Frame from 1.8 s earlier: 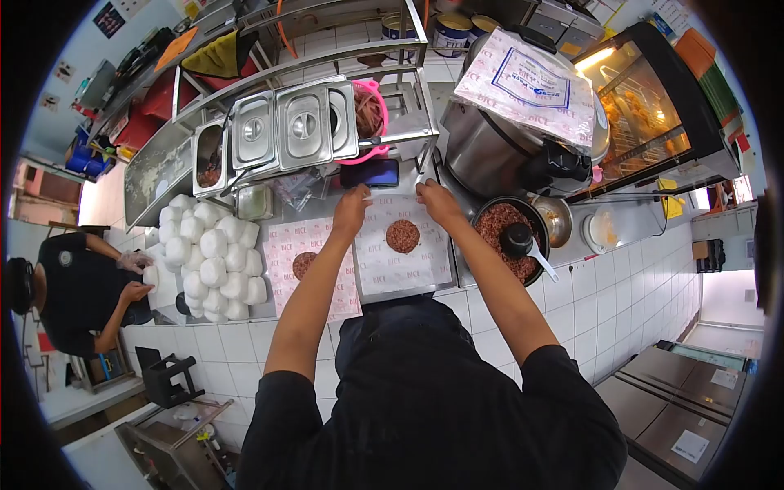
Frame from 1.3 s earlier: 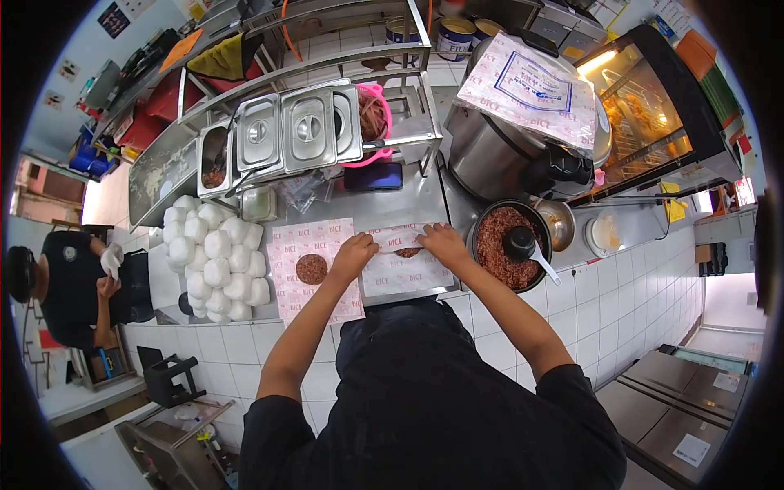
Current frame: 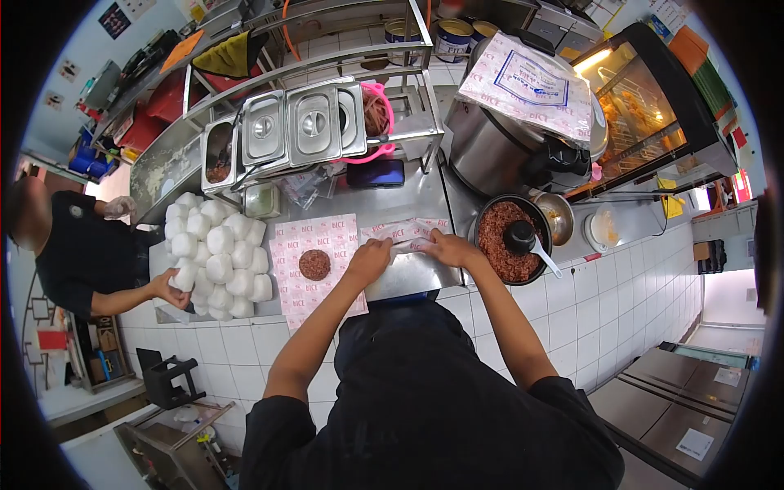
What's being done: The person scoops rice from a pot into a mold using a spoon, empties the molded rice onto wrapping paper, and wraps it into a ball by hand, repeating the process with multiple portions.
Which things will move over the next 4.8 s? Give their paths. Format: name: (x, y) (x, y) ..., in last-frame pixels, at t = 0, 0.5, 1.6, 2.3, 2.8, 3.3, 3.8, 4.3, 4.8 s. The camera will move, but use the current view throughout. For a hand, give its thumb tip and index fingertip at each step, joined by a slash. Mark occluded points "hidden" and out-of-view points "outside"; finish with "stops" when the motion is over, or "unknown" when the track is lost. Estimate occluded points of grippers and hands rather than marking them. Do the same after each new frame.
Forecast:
pink-printed rice wrapper: (405, 240) (405, 235) (406, 234) (409, 237) (407, 237) (417, 237) (410, 240) (405, 250) (391, 255)
left hand: (389, 256)/(387, 245) (401, 246)/(391, 239) (386, 237)/(387, 232) (386, 244)/(391, 236) (391, 234)/(391, 230) (403, 227)/(408, 224) (397, 227)/(411, 226) (381, 228)/(400, 233) (371, 238)/(385, 239)
right hand: (424, 255)/(431, 241) (421, 239)/(425, 234) (428, 235)/(428, 232) (433, 242)/(429, 237) (422, 238)/(424, 230) (423, 239)/(425, 230) (433, 228)/(434, 224) (418, 234)/(424, 224) (403, 241)/(407, 236)

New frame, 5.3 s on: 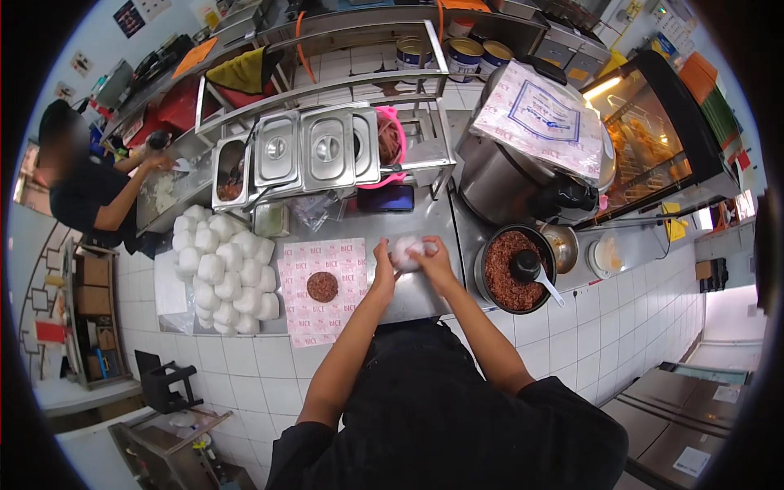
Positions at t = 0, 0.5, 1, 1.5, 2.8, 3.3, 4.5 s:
pink-printed rice wrapper: (407, 254) (434, 210) stops
left hand: (381, 242)/(396, 245) (335, 332)/(346, 328) (311, 345)/(310, 338) (297, 330)/(291, 334) (300, 337)/(293, 333) (359, 336)/(364, 334) (367, 326)/(367, 325)
right hand: (409, 250)/(422, 238) (428, 209)/(450, 199) (405, 230)/(419, 219) (360, 255)/(368, 248) (362, 261)/(359, 254) (372, 331)/(359, 325) (368, 325)/(359, 321)

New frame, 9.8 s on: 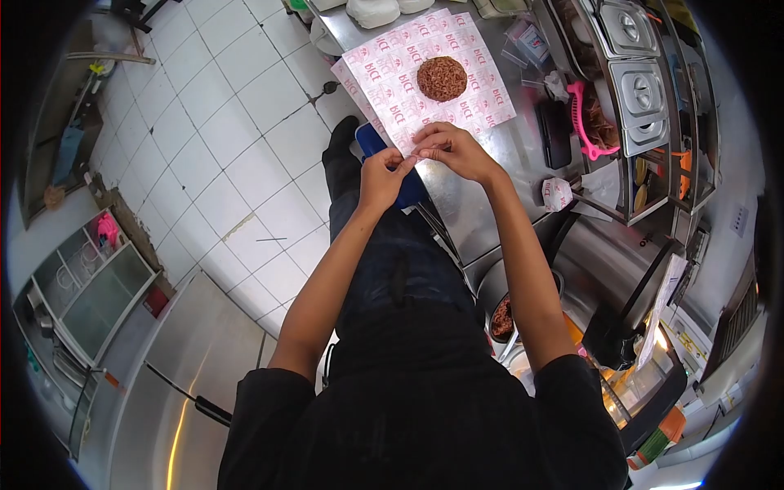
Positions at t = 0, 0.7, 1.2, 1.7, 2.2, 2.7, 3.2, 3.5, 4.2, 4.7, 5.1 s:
molded red rice portion: (442, 78) (442, 78) (442, 78) (442, 78) (442, 78) (442, 78) (445, 81) (456, 150) (458, 197) (454, 194) (464, 195)
pink-printed rice wrapper: (431, 85) (431, 85) (431, 85) (431, 85) (432, 85) (441, 82) (445, 82) (452, 150) (468, 198) (465, 195) (473, 199)
stack of pink-printed wrappers: hidden hidden hidden hidden hidden hidden hidden (413, 61) (428, 78) (451, 66) (451, 66)
left hand: (415, 160)/(410, 159) (412, 162)/(410, 158) (412, 162)/(411, 158) (412, 160)/(409, 159) (412, 160)/(410, 159) (404, 158)/(402, 159) (390, 133)/(388, 139) (389, 120)/(389, 134) (408, 74)/(389, 72) (479, 127)/(494, 106) (482, 139)/(496, 127)
right hand: (420, 154)/(418, 151) (420, 161)/(417, 150) (420, 160)/(419, 150) (419, 165)/(418, 150) (420, 164)/(417, 150) (441, 168)/(445, 146) (450, 166)/(451, 160) (473, 228)/(474, 224) (474, 243)/(483, 249) (474, 248)/(485, 248) (510, 206)/(521, 197)

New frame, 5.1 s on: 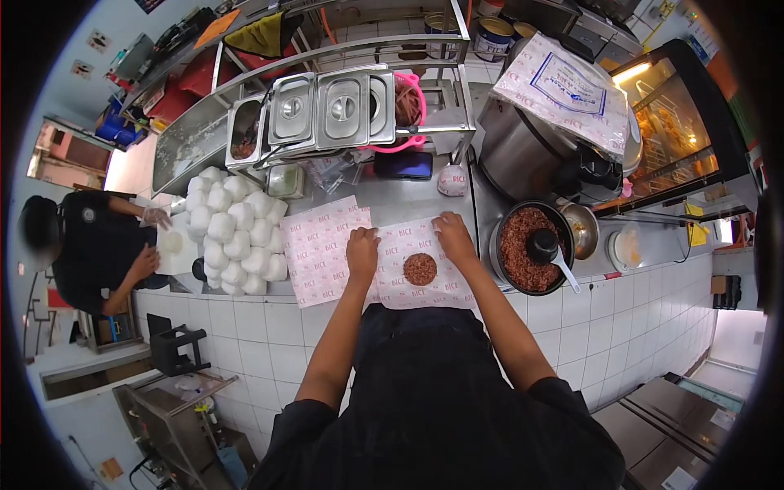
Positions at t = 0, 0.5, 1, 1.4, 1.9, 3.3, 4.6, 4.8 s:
left hand: (378, 241)/(373, 227) (379, 235)/(375, 232) (378, 218)/(377, 217) (384, 230)/(379, 219) (383, 234)/(381, 226) (386, 228)/(387, 227) (390, 230)/(392, 230) (385, 228)/(386, 227)
right hand: (439, 235)/(434, 223) (435, 233)/(435, 215) (438, 230)/(442, 212) (398, 227)/(391, 218) (392, 230)/(396, 223) (398, 223)/(399, 220) (397, 240)/(391, 234) (400, 239)/(397, 230)

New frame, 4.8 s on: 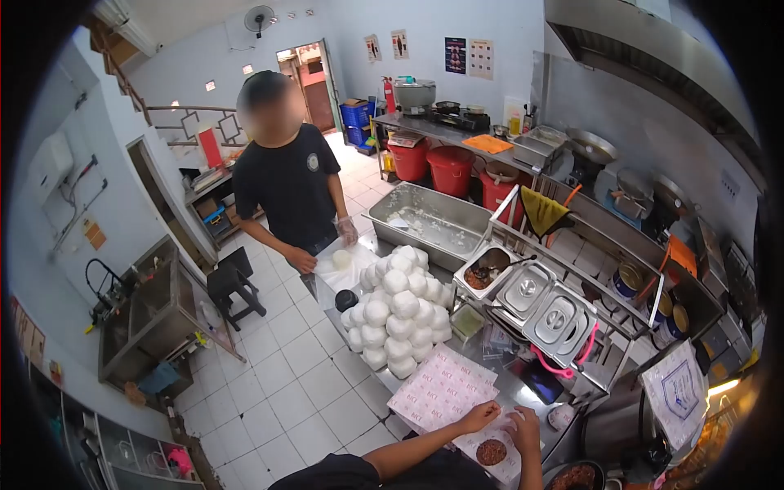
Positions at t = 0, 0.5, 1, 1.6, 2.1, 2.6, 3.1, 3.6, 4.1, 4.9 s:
molded red rice portion: (491, 452) (491, 452) (492, 443) (494, 425) (505, 423) (505, 428) (504, 437) (510, 438) (507, 437) (503, 437)
pink-printed rice wrapper: (491, 448) (492, 449) (491, 442) (492, 433) (502, 427) (504, 430) (502, 438) (501, 445) (499, 446) (501, 439)
pink-printed spare wrapper: hidden hidden (474, 423) (458, 405) (458, 396) stops
left hand: (499, 412)/(499, 412) (497, 413)/(493, 404) (478, 407)/(470, 408) (446, 370)/(447, 352) (494, 408)/(494, 401) (489, 407)/(480, 406) (515, 402)/(514, 394) (492, 409)/(495, 409) (488, 414)/(492, 414) (493, 411)/(493, 403)
right hand: (505, 428)/(509, 421) (513, 435)/(522, 425) (521, 436)/(524, 430) (523, 429)/(528, 421) (537, 422)/(551, 412) (515, 455)/(529, 448) (542, 429)/(556, 429) (532, 460)/(534, 455) (528, 460)/(530, 457) (518, 450)/(529, 450)

